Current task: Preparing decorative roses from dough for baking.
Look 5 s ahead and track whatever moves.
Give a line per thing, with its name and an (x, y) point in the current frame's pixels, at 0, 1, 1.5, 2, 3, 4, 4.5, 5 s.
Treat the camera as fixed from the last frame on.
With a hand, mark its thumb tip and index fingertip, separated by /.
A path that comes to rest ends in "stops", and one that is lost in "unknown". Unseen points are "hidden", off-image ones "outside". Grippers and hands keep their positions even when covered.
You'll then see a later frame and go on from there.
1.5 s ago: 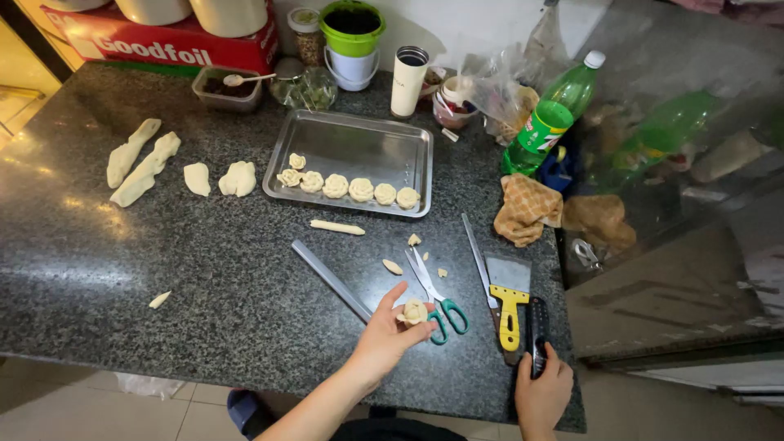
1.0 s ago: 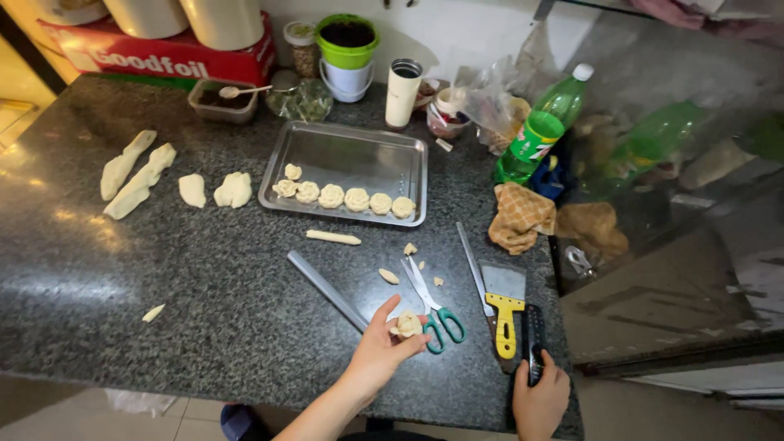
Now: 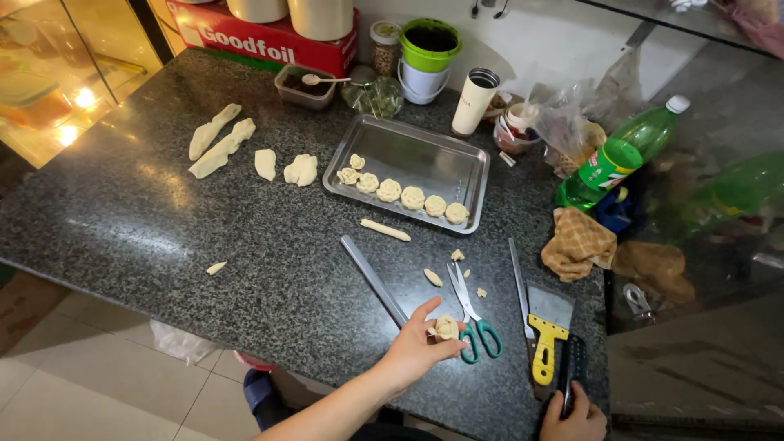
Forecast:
dough rose: (446, 327) (399, 321) (341, 271) (293, 251) (208, 217) stops
left hand: (459, 345)/(436, 300) (406, 333)/(392, 288) (330, 269)/(324, 213) (269, 246)/(275, 182) (193, 211)/(207, 172) (221, 220)/(234, 184) (341, 264)/(352, 250) (445, 276)/(456, 264)
right hand: (558, 392)/(577, 385) (456, 350)/(460, 340) (362, 269)/(339, 263) (307, 242)/(289, 237) (298, 258)/(294, 256) (363, 284)/(364, 283) (481, 341)/(494, 333) (573, 384)/(594, 376)

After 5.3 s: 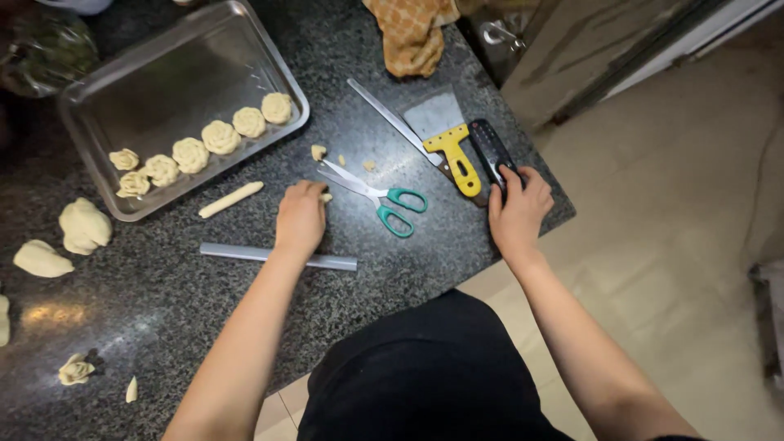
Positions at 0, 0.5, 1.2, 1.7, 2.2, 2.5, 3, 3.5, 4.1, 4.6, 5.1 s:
small dough petal piece: (326, 196) (309, 238) (268, 298) stops
gray rolling pin: (272, 256) (272, 256) (270, 262) (280, 308) (287, 302) (287, 285) (284, 283) (290, 297) (286, 290) (283, 280) (287, 282)
left hand: (320, 199)/(324, 187) (306, 239)/(295, 227) (224, 321)/(222, 302) (229, 320)/(202, 300) (226, 307)/(204, 279) (224, 286)/(197, 254) (222, 283)/(187, 254) (231, 309)/(203, 287) (227, 298)/(196, 271) (222, 281)/(186, 256) (227, 279)/(188, 257)
right hand: (494, 189)/(503, 169) (417, 226)/(418, 207) (309, 297)/(287, 273) (291, 321)/(264, 310) (279, 289)/(272, 256) (270, 264)/(263, 230) (262, 260)/(256, 225) (278, 286)/(273, 249) (266, 279)/(264, 236) (256, 262)/(256, 221) (259, 261)/(261, 218)

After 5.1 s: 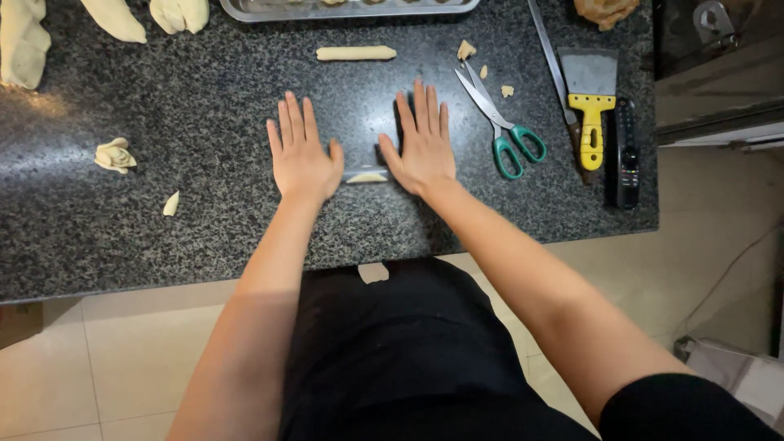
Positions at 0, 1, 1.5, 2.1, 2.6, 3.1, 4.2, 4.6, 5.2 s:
dough rose: (115, 156) (115, 156) (115, 156) (115, 156) (115, 156) (115, 156) (115, 156) (115, 156) (88, 171)
small dough petal piece: (366, 178) (366, 178) (366, 178) (366, 178) (366, 178) (366, 178) (366, 178) (366, 178) (340, 177)
gray rolling pin: (363, 174) (368, 185) (371, 189) (354, 195) (354, 168) (356, 194) (448, 135) (445, 128) (445, 128)
left hand: (334, 140)/(301, 99) (365, 196)/(361, 163) (364, 216)/(368, 182) (338, 209)/(333, 175) (321, 155)/(308, 105) (330, 186)/(309, 144) (112, 201)/(85, 175) (107, 179)/(92, 134) (99, 182)/(101, 164)
right hand: (382, 136)/(403, 91) (610, 181)/(639, 164) (443, 192)/(449, 158) (405, 205)/(392, 186) (389, 129)/(400, 91) (389, 173)/(398, 132) (452, 184)/(470, 175) (384, 156)/(392, 137) (327, 176)/(320, 151)

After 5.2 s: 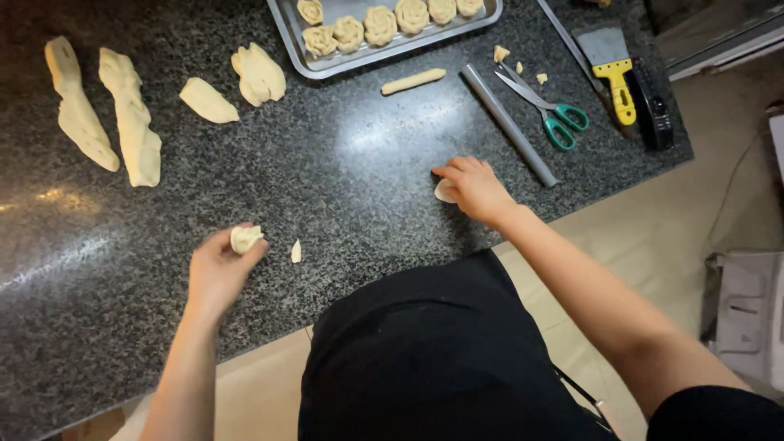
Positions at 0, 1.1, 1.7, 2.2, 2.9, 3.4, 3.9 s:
dough rose: (246, 239) (437, 218) (462, 206) (476, 203) (462, 201) (466, 204) (483, 213)
small dough petal piece: (445, 191) (478, 212) (485, 172) (502, 170) (481, 195) (476, 199) (493, 207)
left hand: (264, 246)/(253, 230) (428, 228)/(437, 209) (459, 217)/(467, 194) (474, 212)/(481, 196) (467, 209)/(475, 193) (484, 233)/(465, 178) (491, 237)/(477, 185)
right hand: (447, 191)/(435, 171) (497, 204)/(480, 203) (516, 165)/(493, 160) (534, 177)/(535, 167) (504, 211)/(510, 201) (562, 220)/(557, 213) (518, 201)/(492, 176)

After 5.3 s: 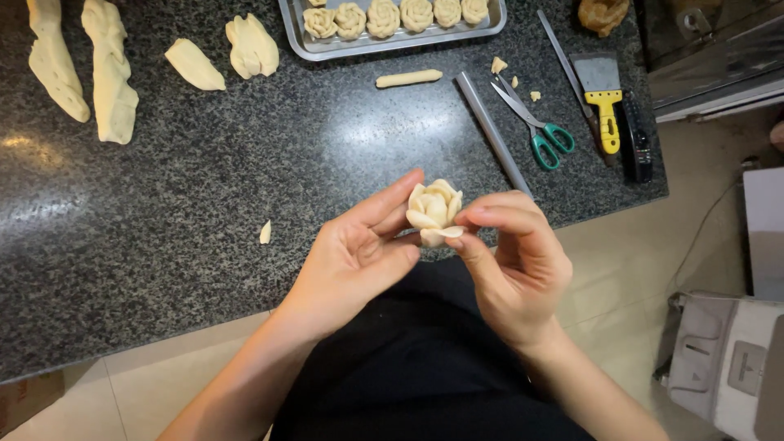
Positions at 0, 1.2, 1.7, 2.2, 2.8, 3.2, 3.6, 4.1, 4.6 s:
dough rose: (434, 211) (424, 238) (417, 226) (415, 207) (414, 212) (422, 203) (402, 215) (405, 230) (396, 235)
left hand: (415, 252)/(420, 170) (411, 259)/(393, 145) (404, 245)/(375, 138) (404, 230)/(360, 133) (389, 221)/(360, 147) (371, 217)/(338, 152) (402, 235)/(387, 172) (419, 260)/(407, 178) (421, 267)/(412, 194)
right hand: (452, 239)/(475, 214) (478, 274)/(461, 234) (464, 235)/(458, 208) (442, 233)/(444, 172) (427, 228)/(441, 181) (425, 226)/(424, 195) (426, 242)/(418, 209) (416, 243)/(411, 223) (418, 248)/(421, 237)

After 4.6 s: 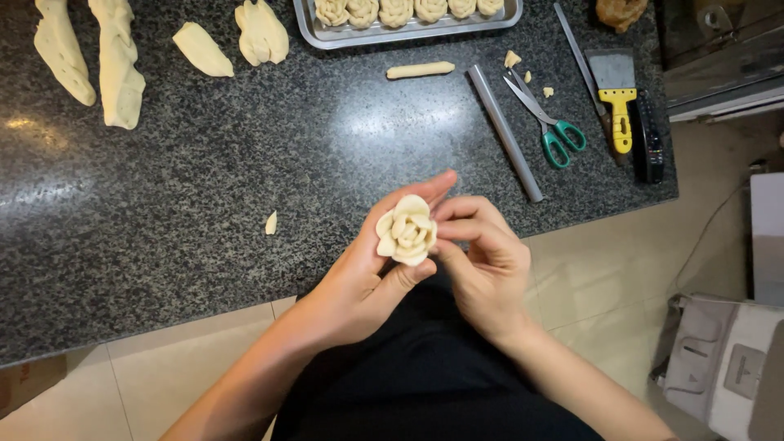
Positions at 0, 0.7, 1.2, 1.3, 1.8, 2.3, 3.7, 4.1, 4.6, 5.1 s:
dough rose: (407, 230) (380, 200) (384, 201) (383, 201) (381, 204) (391, 203) (396, 216) (431, 227) (422, 225) (363, 195)
left hand: (432, 264)/(426, 190) (387, 216)/(407, 165) (397, 215)/(412, 173) (401, 218)/(412, 172) (406, 223)/(419, 179) (414, 238)/(413, 169) (395, 268)/(425, 179) (433, 253)/(437, 184) (423, 249)/(415, 176) (365, 220)/(370, 190)
right hand: (429, 244)/(432, 233) (415, 239)/(431, 192) (396, 241)/(413, 185) (399, 237)/(404, 195) (412, 231)/(412, 210) (424, 221)/(419, 207) (418, 231)/(417, 212) (423, 232)/(418, 215) (427, 226)/(418, 209) (395, 226)/(382, 210)

